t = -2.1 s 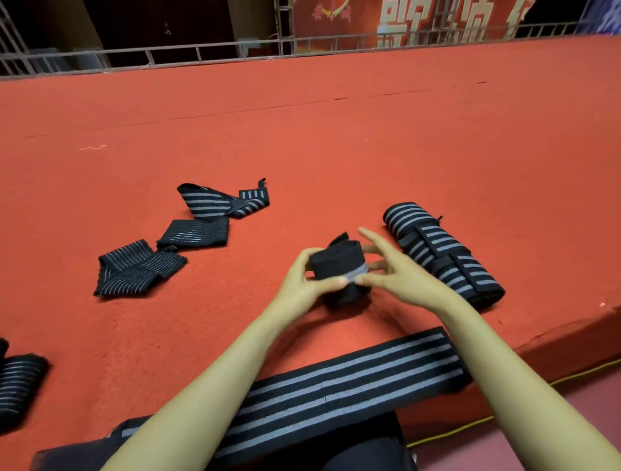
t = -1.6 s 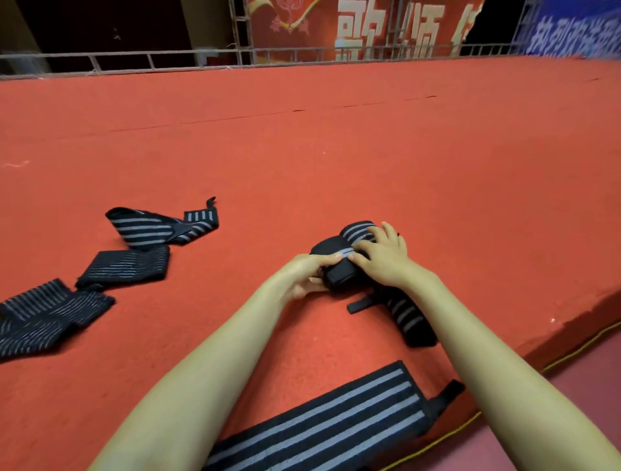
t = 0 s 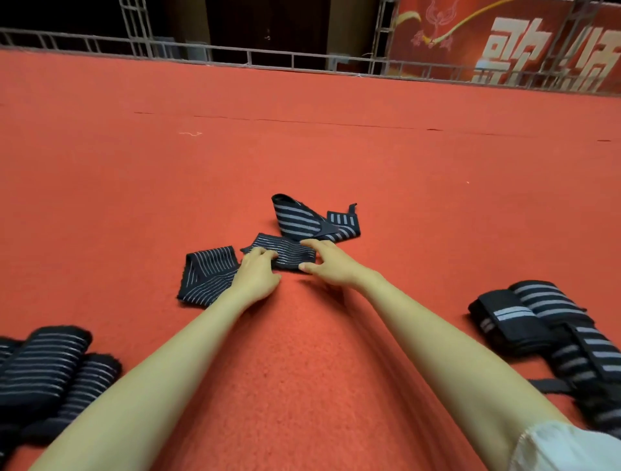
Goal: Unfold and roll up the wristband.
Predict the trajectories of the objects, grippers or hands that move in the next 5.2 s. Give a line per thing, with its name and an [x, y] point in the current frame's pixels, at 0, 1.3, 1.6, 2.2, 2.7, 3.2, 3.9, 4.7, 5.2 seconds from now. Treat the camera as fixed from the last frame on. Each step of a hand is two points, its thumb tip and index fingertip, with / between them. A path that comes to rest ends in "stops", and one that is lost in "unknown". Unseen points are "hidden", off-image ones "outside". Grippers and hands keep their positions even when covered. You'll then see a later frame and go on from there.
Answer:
black wristband with thin stripes: [284, 252] [424, 354] [416, 354] [329, 404] [325, 412] [336, 421] [341, 427] stops
black wristband with thin stripes and patch: [208, 276] [208, 276] [208, 276] [208, 276] [208, 276] [208, 276] [223, 277] [341, 292] [364, 336]
left hand: [278, 272]/[275, 249] [391, 341]/[367, 309] [350, 323]/[350, 323] [228, 326]/[235, 332] [204, 382]/[213, 372] [277, 385]/[276, 360] [238, 294]/[216, 275] [317, 268]/[303, 283] [328, 281]/[331, 276]
right hand: [299, 266]/[303, 243] [432, 283]/[431, 286] [436, 296]/[434, 298] [406, 400]/[407, 387] [410, 385]/[418, 356] [366, 382]/[356, 373] [297, 327]/[294, 320] [353, 301]/[352, 274] [383, 325]/[378, 296]

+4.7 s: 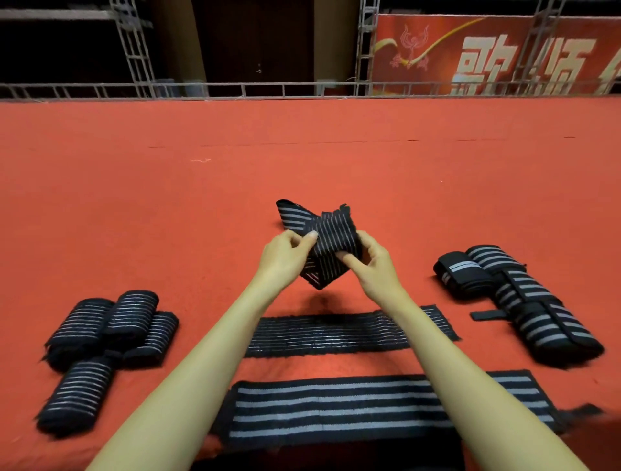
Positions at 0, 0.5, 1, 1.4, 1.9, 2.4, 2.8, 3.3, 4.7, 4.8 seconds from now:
black wristband with thin stripes and patch: [330, 246] [346, 266] [341, 274] [342, 307] [344, 310] [332, 302] [343, 297] [342, 327] [349, 328] [352, 329]
left hand: [313, 232]/[305, 246] [320, 237]/[321, 232] [293, 246]/[294, 247] [296, 285]/[307, 280] [299, 282]/[308, 278] [259, 276]/[262, 266] [244, 283]/[238, 271] [243, 327]/[237, 307] [235, 332]/[231, 327] [240, 332]/[239, 324]
right hand: [339, 254]/[337, 236] [359, 263]/[353, 244] [361, 273]/[363, 249] [341, 291]/[327, 261] [331, 277]/[332, 279] [417, 280]/[401, 283] [411, 266]/[421, 268] [420, 310]/[418, 298] [281, 350]/[279, 334] [263, 351]/[260, 335]

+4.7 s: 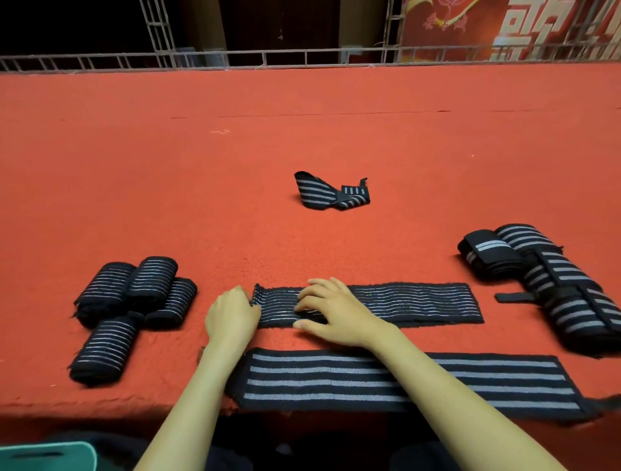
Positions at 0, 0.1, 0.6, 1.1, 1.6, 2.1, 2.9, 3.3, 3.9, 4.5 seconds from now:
black wristband with thin stripes: hidden hidden hidden hidden hidden [322, 290] [324, 294] [264, 302] [291, 303] [312, 299]
black wristband with thin stripes and patch: [364, 303] [367, 304] [377, 303] [380, 302] [384, 303] [397, 301] [397, 302] [360, 304] [363, 306] [366, 307]
left hand: [251, 302]/[246, 297] [255, 302]/[255, 294] [267, 308]/[272, 296] [281, 305]/[277, 294] [293, 316]/[295, 302] [310, 301]/[312, 293] [320, 303]/[317, 291] [278, 308]/[275, 296] [295, 312]/[306, 299] [316, 306]/[311, 288]
right hand: [295, 321]/[293, 306] [277, 321]/[274, 306] [312, 324]/[305, 303] [313, 323]/[305, 303] [319, 321]/[319, 306] [342, 320]/[340, 304] [336, 320]/[336, 303] [293, 331]/[301, 311] [327, 328]/[324, 303] [338, 331]/[341, 308]

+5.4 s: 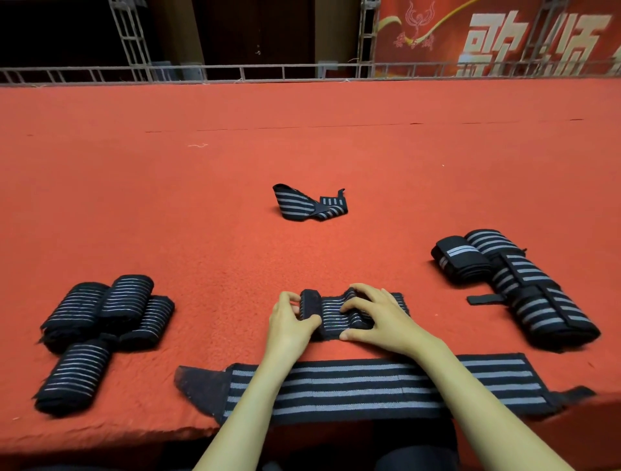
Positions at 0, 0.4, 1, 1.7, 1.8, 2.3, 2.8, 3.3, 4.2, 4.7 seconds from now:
black wristband with thin stripes: [310, 310] [267, 305] [290, 307] [322, 305] [323, 307] [336, 303] [362, 308] [353, 296] [215, 296] [146, 351]
black wristband with thin stripes and patch: [342, 314] [292, 314] [313, 312] [343, 313] [345, 313] [350, 311] [362, 308] [353, 296] [215, 296] [146, 351]
left hand: [316, 316]/[302, 301] [270, 313]/[261, 298] [293, 315]/[279, 300] [334, 307]/[335, 303] [324, 311]/[333, 304] [343, 312]/[329, 293] [355, 303]/[350, 285] [350, 304]/[350, 270] [207, 298]/[186, 280] [151, 369]/[127, 349]
right hand: [340, 335]/[339, 311] [298, 331]/[307, 315] [318, 332]/[323, 315] [342, 333]/[350, 314] [350, 333]/[358, 315] [358, 324]/[356, 305] [369, 300]/[373, 289] [360, 310]/[362, 271] [219, 296]/[224, 274] [151, 351]/[156, 330]

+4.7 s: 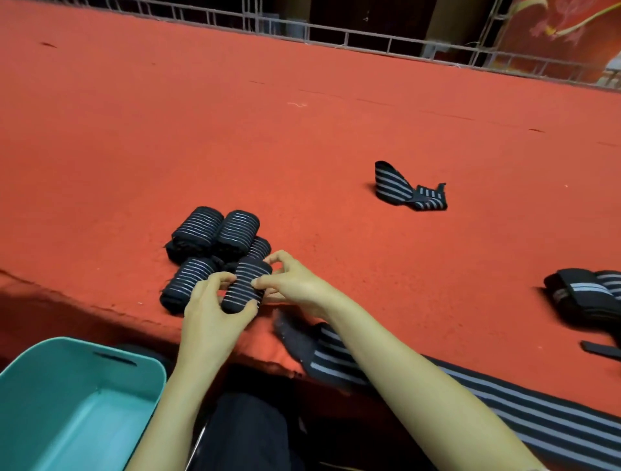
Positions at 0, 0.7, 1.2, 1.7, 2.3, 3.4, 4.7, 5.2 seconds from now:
black wristband with thin stripes: [246, 284] [235, 285] [233, 280] [227, 293] stops
black wristband with thin stripes and patch: [246, 284] [235, 285] [233, 280] [227, 293] stops
black wristband with wide grey stripes: [475, 398] [475, 398] [475, 398] [475, 398] [475, 398] [475, 398] [454, 392] [441, 363]
black wristband with wide grey stripes: [408, 190] [408, 190] [408, 190] [408, 190] [408, 190] [423, 262] [456, 269] [456, 269]
left hand: [254, 301]/[238, 277] [241, 305]/[223, 284] [240, 298]/[229, 283] [382, 263]/[376, 242] [395, 211]/[395, 190] [420, 271]/[418, 276] [336, 340]/[330, 323] [329, 311]/[323, 309]
right hand: [256, 285]/[261, 268] [243, 288]/[249, 268] [263, 289]/[251, 273] [412, 271]/[414, 246] [424, 217]/[442, 197] [436, 293]/[441, 289] [493, 374]/[502, 371] [491, 355]/[501, 357]

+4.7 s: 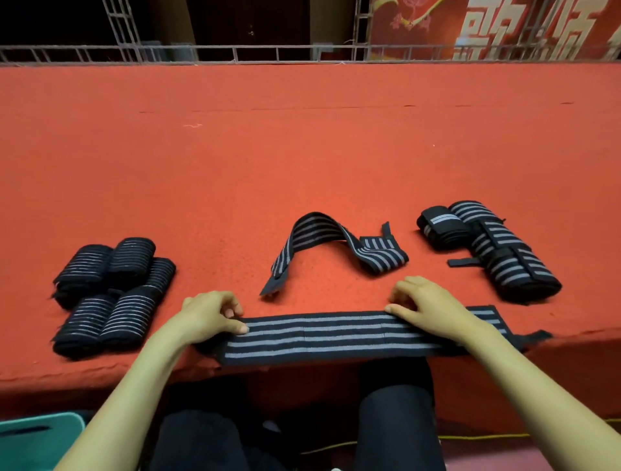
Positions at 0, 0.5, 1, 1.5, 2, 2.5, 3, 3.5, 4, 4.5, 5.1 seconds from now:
black wristband with wide grey stripes: [354, 334] [343, 315] [346, 295] [338, 297] [336, 297] [330, 295] stops
black wristband with wide grey stripes: [335, 238] [335, 238] [335, 238] [335, 238] [335, 238] [335, 238] [324, 229] [322, 232] [329, 267] [341, 281] [331, 281]
left hand: [250, 329]/[242, 315] [241, 306]/[233, 305] [248, 292]/[242, 289] [216, 344]/[180, 314] [211, 337]/[195, 336] [279, 275]/[262, 266] [251, 235]/[256, 235] [233, 240]/[236, 235] [231, 245]/[231, 250] [238, 232]/[231, 240] [209, 262]/[202, 250]
right hand: [384, 309]/[393, 304] [382, 295]/[388, 294] [365, 277]/[369, 268] [218, 326]/[215, 297] [206, 294]/[205, 265] [318, 258]/[314, 243] [357, 268]/[384, 246] [382, 268]/[387, 250] [402, 273]/[397, 264] [390, 298]/[393, 291] [367, 304]/[371, 273]

